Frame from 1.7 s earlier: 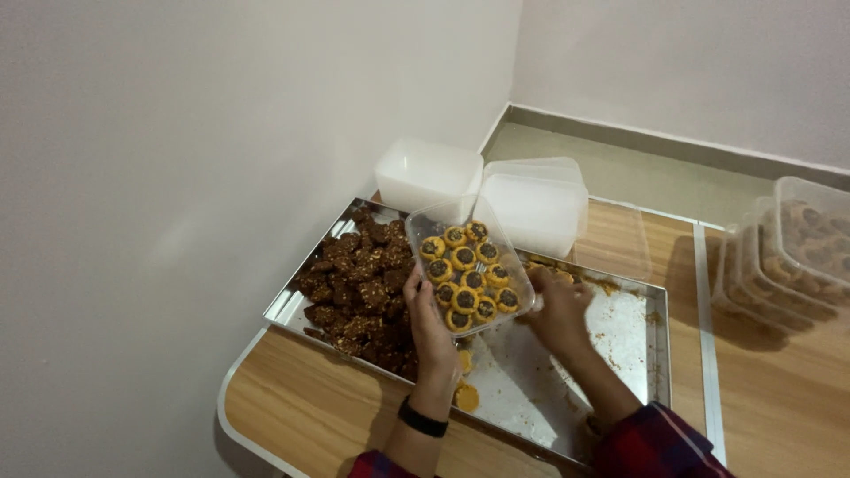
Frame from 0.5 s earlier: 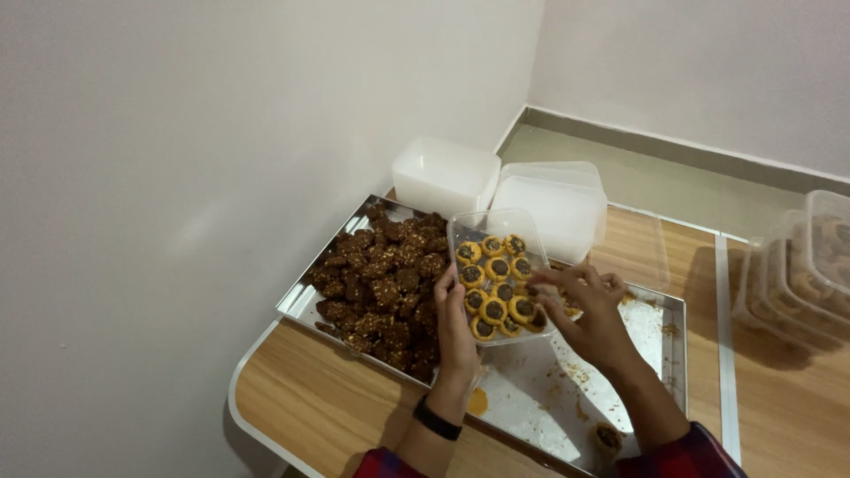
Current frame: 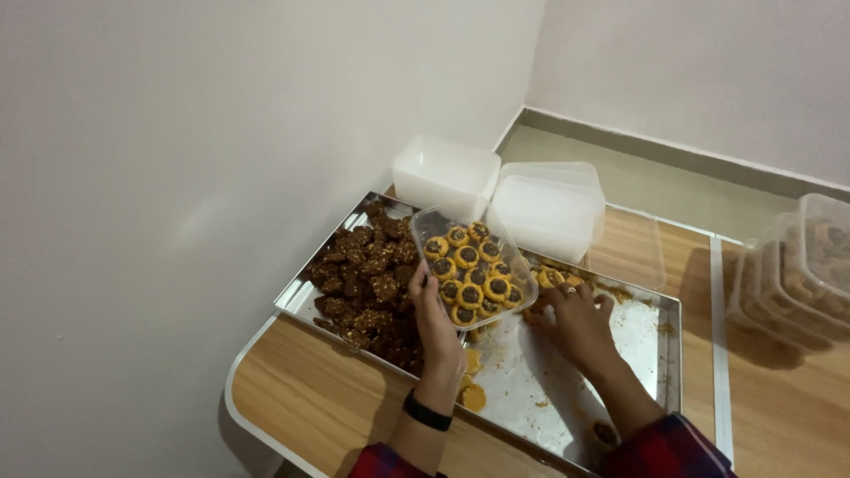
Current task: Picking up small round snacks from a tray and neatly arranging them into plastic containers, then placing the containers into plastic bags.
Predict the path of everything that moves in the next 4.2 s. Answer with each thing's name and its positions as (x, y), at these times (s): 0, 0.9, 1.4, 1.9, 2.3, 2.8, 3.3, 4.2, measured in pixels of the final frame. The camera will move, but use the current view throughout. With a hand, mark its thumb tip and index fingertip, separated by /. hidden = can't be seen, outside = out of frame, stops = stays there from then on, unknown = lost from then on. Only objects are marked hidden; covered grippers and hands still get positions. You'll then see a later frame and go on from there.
clear plastic container of round cookies: (471, 270) (529, 298) (540, 304) (511, 283) (482, 269) (486, 270) (507, 282) (517, 289)
round chocolate-centred cookie: hidden (556, 271) (526, 299) hidden hidden hidden hidden hidden
left hand: (429, 278)/(423, 263) (483, 292)/(486, 274) (497, 296)/(499, 279) (464, 286)/(465, 269) (437, 276)/(433, 260) (440, 277)/(438, 263) (462, 280)/(459, 264) (466, 290)/(470, 273)
right hand: (528, 320)/(542, 307) (556, 290)/(565, 259) (533, 314)/(521, 286) (584, 276)/(579, 265) (533, 318)/(536, 296) (512, 322)/(527, 282) (561, 282)/(578, 261) (590, 270)/(581, 254)

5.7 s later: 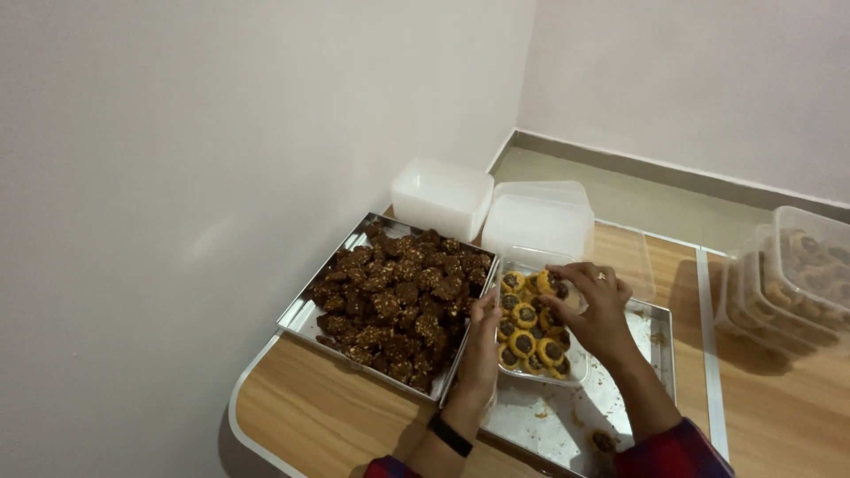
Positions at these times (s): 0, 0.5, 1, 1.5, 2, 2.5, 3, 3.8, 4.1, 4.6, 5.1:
clear plastic container of round cookies: (538, 319) (545, 325) (500, 291) (505, 296) (531, 314) (540, 321) (505, 295) (542, 325) (555, 336) (552, 334) (525, 306)
round chocolate-centred cookie: hidden hidden hidden hidden hidden hidden hidden (579, 266) (561, 282) (567, 299) hidden
left hand: (496, 308)/(499, 291) (504, 312)/(506, 294) (457, 297)/(457, 280) (463, 294)/(460, 277) (488, 305)/(489, 290) (498, 310)/(499, 292) (463, 294)/(463, 277) (499, 312)/(505, 299) (517, 319)/(520, 304) (511, 317)/(515, 301) (475, 307)/(482, 293)
right hand: (543, 300)/(547, 270) (558, 287)/(548, 273) (577, 303)/(573, 288) (575, 293)/(579, 288) (569, 285)/(565, 280) (556, 293)/(554, 281) (575, 304)/(572, 294) (573, 282)/(585, 258) (555, 293)/(565, 274) (571, 291)/(557, 283) (588, 304)/(577, 294)

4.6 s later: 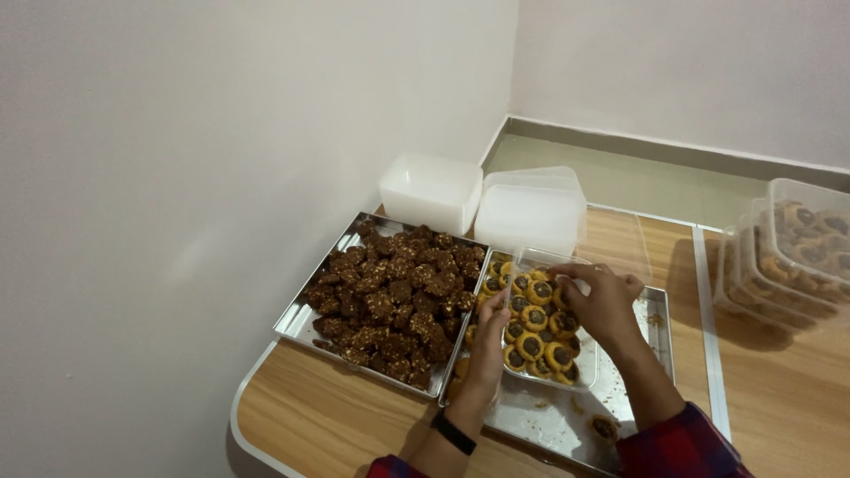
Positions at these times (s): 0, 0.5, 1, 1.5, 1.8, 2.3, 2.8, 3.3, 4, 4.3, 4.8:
clear plastic container of round cookies: (546, 323) (518, 296) (518, 296) (539, 312) (544, 315) (538, 312) (546, 319) (542, 314) (507, 284) (498, 273) (472, 267)
round chocolate-centred cookie: hidden (574, 287) (572, 277) (556, 268) (557, 275) (551, 264) (569, 263) (558, 284) hidden hidden hidden
left hand: (504, 309)/(508, 292) (468, 300)/(474, 286) (471, 298)/(473, 280) (495, 305)/(500, 288) (499, 305)/(504, 289) (492, 304)/(499, 288) (502, 306)/(508, 291) (497, 306)/(503, 287) (465, 294)/(464, 279) (468, 291)/(451, 276) (449, 277)/(439, 265)
right hand: (564, 278)/(549, 271) (582, 291)/(572, 280) (568, 285)/(582, 273) (557, 276)/(567, 265) (560, 277)/(566, 278) (568, 272)/(562, 263) (570, 269)/(574, 264) (568, 274)/(564, 267) (577, 292)/(589, 299) (576, 292)/(574, 294) (590, 276)/(577, 280)

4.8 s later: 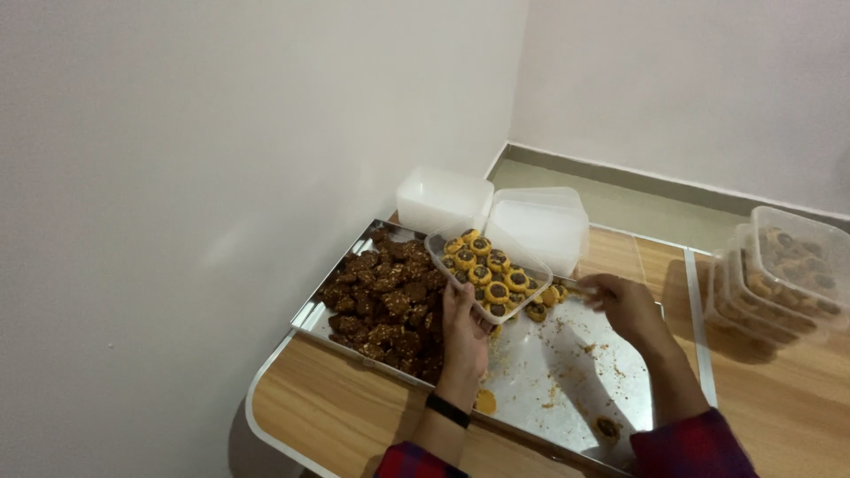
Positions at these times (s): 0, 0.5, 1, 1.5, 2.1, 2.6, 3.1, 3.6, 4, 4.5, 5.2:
clear plastic container of round cookies: (489, 271) (495, 274) (504, 279) (547, 297) (580, 320) (584, 340) (594, 359) (603, 401) (605, 396) (602, 406) (818, 319)
clear plastic lid: (611, 262) (613, 257) (590, 243) (576, 284) (604, 324) (596, 342) (601, 360) (610, 403) (611, 396) (608, 406) (829, 311)
left hand: (469, 277)/(456, 269) (467, 280)/(457, 269) (487, 295)/(467, 285) (546, 326)/(513, 306) (561, 344)/(545, 313) (576, 340)/(536, 317) (536, 322)/(558, 335) (562, 334)/(569, 335) (563, 340)/(571, 332) (557, 342)/(563, 349) (612, 440)/(599, 420)
right hand: (594, 288)/(582, 291) (592, 241)/(596, 249) (603, 247)/(601, 255) (633, 326)/(656, 287) (628, 382)/(670, 346) (664, 370)/(669, 360) (681, 368)/(656, 349) (682, 369)/(658, 366) (688, 368)/(661, 369) (685, 370)/(658, 364) outside

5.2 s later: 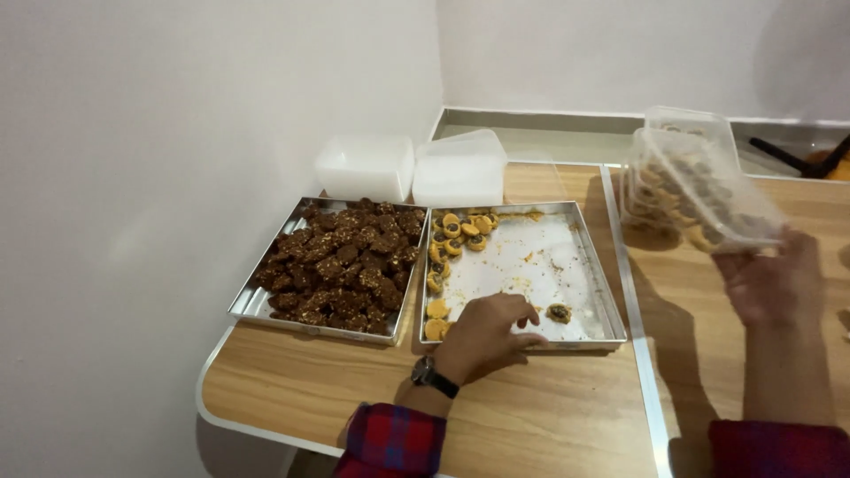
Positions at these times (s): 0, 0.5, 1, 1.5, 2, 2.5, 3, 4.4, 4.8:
clear plastic container of round cookies: (704, 194) (725, 150) (699, 136) stops
clear plastic lid: (711, 183) (729, 136) (704, 124) stops
empty clear plastic container: (365, 162) (365, 162) (365, 162) (365, 162) (365, 162) (365, 162) (365, 162) (380, 163) (511, 192)
left hand: (544, 340)/(532, 327) (535, 351)/(510, 353) (521, 357)/(497, 358) (518, 358)/(498, 356) (518, 360)/(501, 362) (480, 281)/(479, 289) (410, 204)/(421, 214) (360, 151)/(369, 150) (502, 247)/(497, 247)
right hand: (778, 225)/(745, 200) (761, 168)/(776, 163) (742, 158)/(747, 164) (692, 226)/(680, 214) (694, 225)/(676, 223) (714, 232)/(714, 235) (625, 246)/(628, 234) (618, 247)/(616, 234) (605, 215)/(582, 203)

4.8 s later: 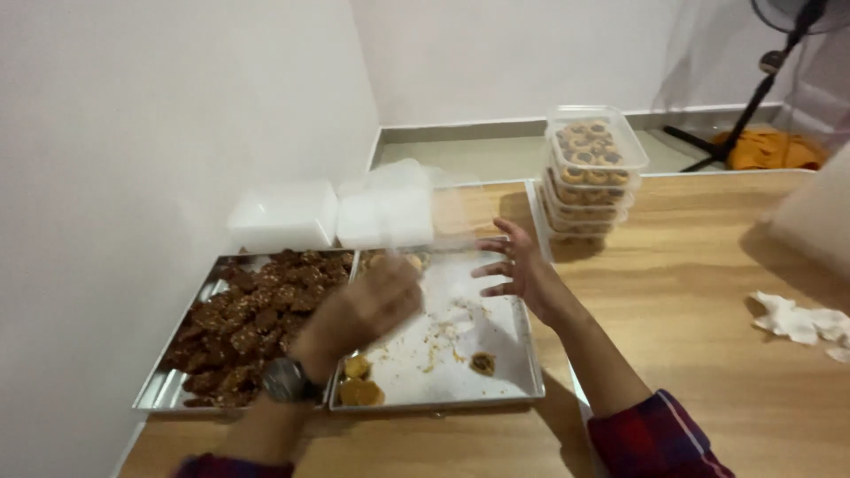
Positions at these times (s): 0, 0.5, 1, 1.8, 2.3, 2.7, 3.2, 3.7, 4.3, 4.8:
empty clear plastic container: (418, 226) (525, 331) (510, 345) (530, 365) (561, 380) (559, 383) (516, 354) (524, 364) (498, 366) (500, 361)
crumpled white tissue: (780, 313) (780, 313) (770, 296) (493, 356) (576, 320) (565, 309) (543, 352) (512, 366) (486, 416) (487, 399)
left hand: (415, 287)/(411, 287) (502, 329)/(486, 295) (472, 336)/(478, 310) (492, 352)/(482, 289) (530, 384)/(512, 305) (542, 420)/(515, 308) (489, 355)/(447, 294) (479, 347)/(460, 300) (445, 344)/(433, 293) (470, 341)/(455, 295)
right hand: (517, 236)/(499, 223) (615, 284)/(576, 268) (754, 310)/(759, 314) (505, 392)/(493, 389) (587, 322)/(576, 310) (567, 333)/(552, 318) (545, 361)/(552, 362) (526, 380)/(523, 364) (486, 424)/(485, 409) (494, 427)/(487, 379)

